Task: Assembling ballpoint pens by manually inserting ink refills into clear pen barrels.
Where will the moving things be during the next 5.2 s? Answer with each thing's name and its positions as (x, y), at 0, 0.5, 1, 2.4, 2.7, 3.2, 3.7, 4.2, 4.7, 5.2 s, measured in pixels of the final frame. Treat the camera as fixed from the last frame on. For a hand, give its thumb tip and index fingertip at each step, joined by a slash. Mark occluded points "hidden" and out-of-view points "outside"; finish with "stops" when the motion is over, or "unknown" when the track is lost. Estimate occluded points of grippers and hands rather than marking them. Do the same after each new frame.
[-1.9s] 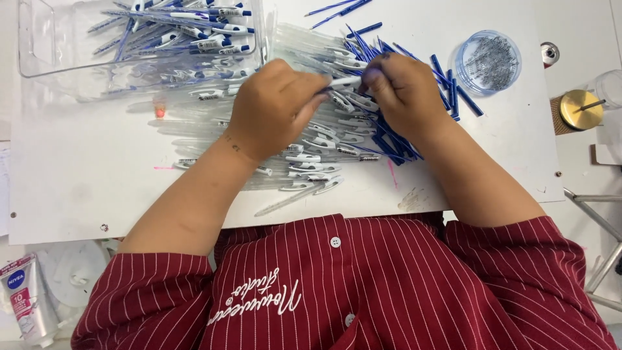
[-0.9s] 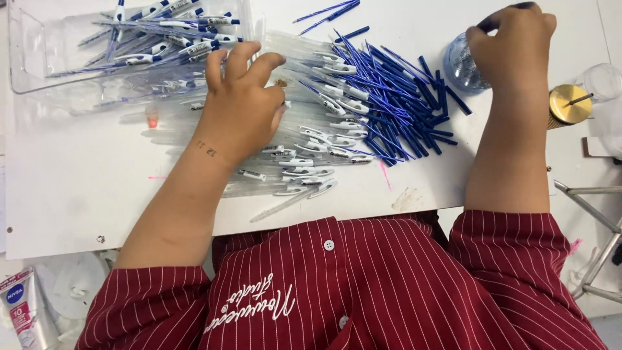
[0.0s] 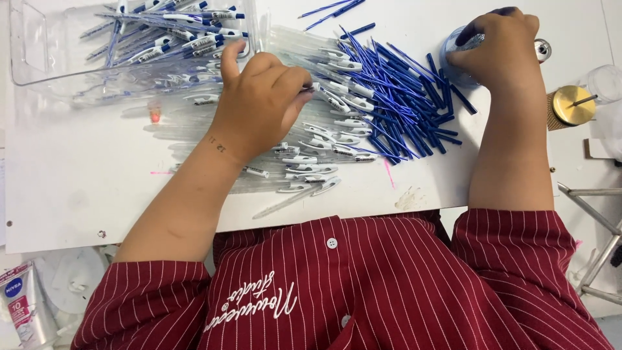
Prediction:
clear pen barrel with white clip: (309, 87) (319, 94) (324, 95) (317, 92) (323, 96) (313, 82) (313, 79) (320, 84) (328, 96) (315, 83)
dark blue pen plunger: hidden hidden hidden hidden hidden hidden hidden (378, 66) (353, 90) (363, 69)
left hand: (309, 92)/(303, 88) (322, 101)/(321, 92) (324, 100)/(325, 93) (322, 98)/(321, 86) (321, 100)/(325, 93) (317, 89)/(314, 75) (305, 86)/(316, 71) (313, 93)/(329, 70) (321, 108)/(336, 83) (310, 97)/(316, 77)
right hand: (450, 56)/(458, 41) (447, 20)/(454, 13) (345, 91)/(355, 88) (365, 90)/(364, 83) (361, 94)/(364, 87) (464, 23)/(448, 9) (429, 60)/(434, 57) (385, 69)/(379, 58) (354, 95)/(353, 88) (381, 68)/(375, 62)

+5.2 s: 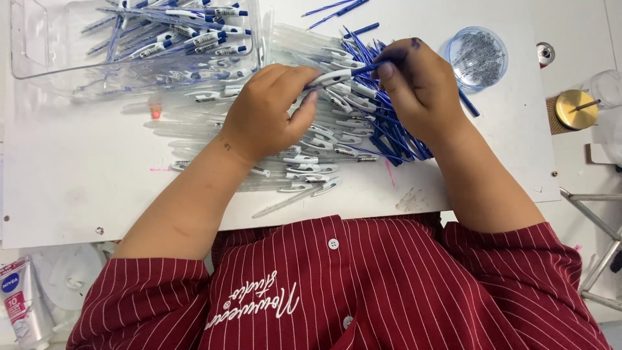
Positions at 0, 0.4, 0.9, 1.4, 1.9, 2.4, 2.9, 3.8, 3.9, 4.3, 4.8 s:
clear pen barrel with white clip: (319, 82) (325, 85) (327, 86) (333, 88) (154, 26) stops
left hand: (313, 96)/(320, 75) (321, 99)/(324, 81) (323, 100)/(329, 81) (324, 99)/(330, 87) (240, 39)/(258, 5) (299, 102)/(315, 102) (306, 85)/(319, 90) (317, 92)/(328, 89) (319, 93)/(327, 89) (315, 93)/(327, 86) (324, 97)/(324, 90)
right hand: (386, 67)/(380, 61) (386, 70)/(378, 63) (371, 78)/(370, 69) (371, 75)/(368, 84) (447, 16)/(445, 5) (477, 7)/(483, 26) (460, 64)/(461, 50) (391, 68)/(395, 58) (380, 78)/(381, 68) (368, 87)/(365, 62) (410, 90)/(411, 85)

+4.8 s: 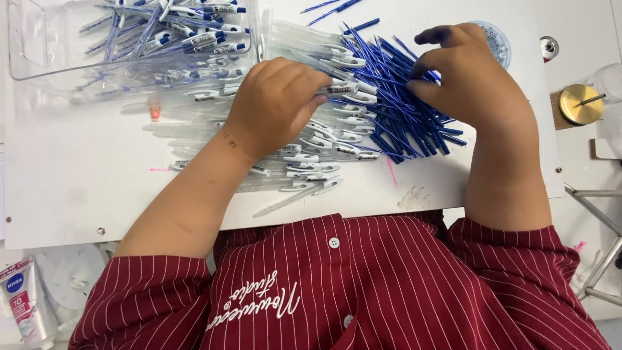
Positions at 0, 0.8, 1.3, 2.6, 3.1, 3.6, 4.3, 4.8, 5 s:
dark blue pen plunger: hidden hidden hidden hidden (414, 44) (365, 72) (365, 79) stops
left hand: (324, 95)/(324, 89) (323, 95)/(326, 83) (322, 90)/(327, 72) (323, 93)/(325, 77) (324, 94)/(325, 79) (322, 87)/(325, 70) (325, 93)/(325, 79) stops
right hand: (411, 87)/(413, 82) (416, 87)/(417, 77) (492, 17)/(492, 13) (410, 55)/(411, 39) (410, 51)/(414, 41) (384, 69)/(383, 64) (374, 78)/(371, 77) (375, 78)/(375, 73) (369, 83)/(368, 79)

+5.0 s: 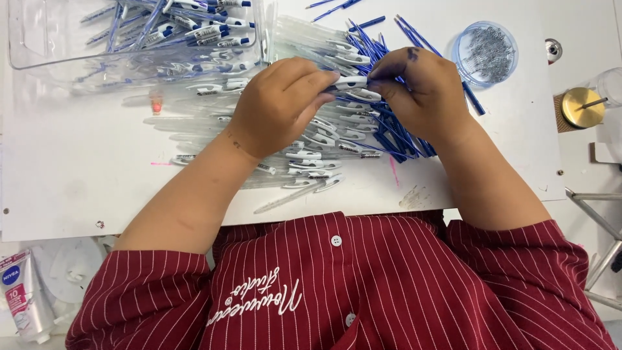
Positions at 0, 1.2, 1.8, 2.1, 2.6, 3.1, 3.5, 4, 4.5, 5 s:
clear pen barrel with white clip: hidden hidden hidden hidden hidden hidden (319, 111) (331, 98) (333, 88) (330, 88)
left hand: (333, 93)/(335, 79) (191, 22)/(213, 8) (293, 77)/(312, 79) (313, 123)/(314, 107) (308, 119)/(307, 123) (316, 120)/(313, 115) (314, 118)/(314, 110) (323, 106)/(324, 99) (326, 93)/(330, 85) (325, 93)/(329, 85)
right hand: (374, 80)/(374, 76) (345, 10)/outside (400, 47)/(391, 42) (425, 38)/(425, 33) (477, 57)/(481, 49) (477, 54)/(484, 58) (475, 57)/(477, 57) (463, 11)/(463, 13) (386, 73)/(381, 66) (375, 72)/(372, 64)

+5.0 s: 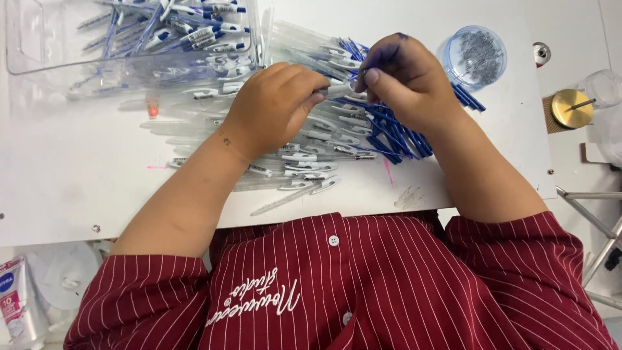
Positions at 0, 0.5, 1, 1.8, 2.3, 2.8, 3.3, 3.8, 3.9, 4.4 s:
clear pen barrel with white clip: (326, 92) (325, 91) (322, 82) (322, 83) (316, 76) (317, 77) stops
thin blue ink refill: hidden hidden hidden hidden (426, 33) (385, 50) hidden hidden hidden hidden
left hand: (321, 97)/(324, 90) (321, 95)/(321, 87) (317, 92)/(315, 83) (320, 93)/(320, 76) (316, 87)/(319, 68) (317, 88)/(319, 69) (317, 89)/(319, 70) stops
right hand: (369, 76)/(365, 69) (368, 73)/(365, 67) (361, 78)/(360, 72) (354, 82)/(350, 71) (478, 7)/outside (435, 30)/(432, 28) (384, 66)/(386, 60) (393, 73)/(395, 72) (392, 73)/(394, 71) (385, 56)/(387, 53)

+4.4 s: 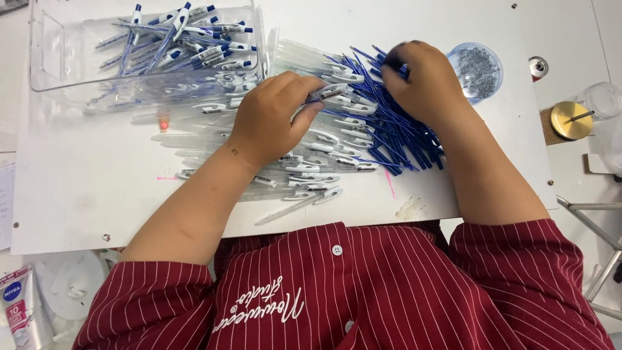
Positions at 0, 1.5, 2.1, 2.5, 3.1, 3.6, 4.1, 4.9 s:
clear pen barrel with white clip: (320, 94) (329, 101) (331, 103) (329, 98) (330, 102) (330, 101) (336, 108) (330, 102)
dark blue pen plunger: (397, 64) (355, 97) (357, 95) (358, 94) hidden hidden hidden (362, 94)
left hand: (320, 104)/(322, 88) (326, 111)/(328, 99) (325, 112)/(329, 104) (324, 109)/(325, 98) (326, 112)/(328, 101) (325, 113)/(326, 101) (324, 118)/(332, 110) (330, 115)/(327, 100)
right hand: (384, 70)/(386, 66) (358, 93)/(357, 103) (357, 92)/(362, 108) (364, 84)/(359, 92) (358, 89)/(362, 114) (355, 102)/(357, 102) (358, 105)/(359, 111) (366, 94)/(362, 91)

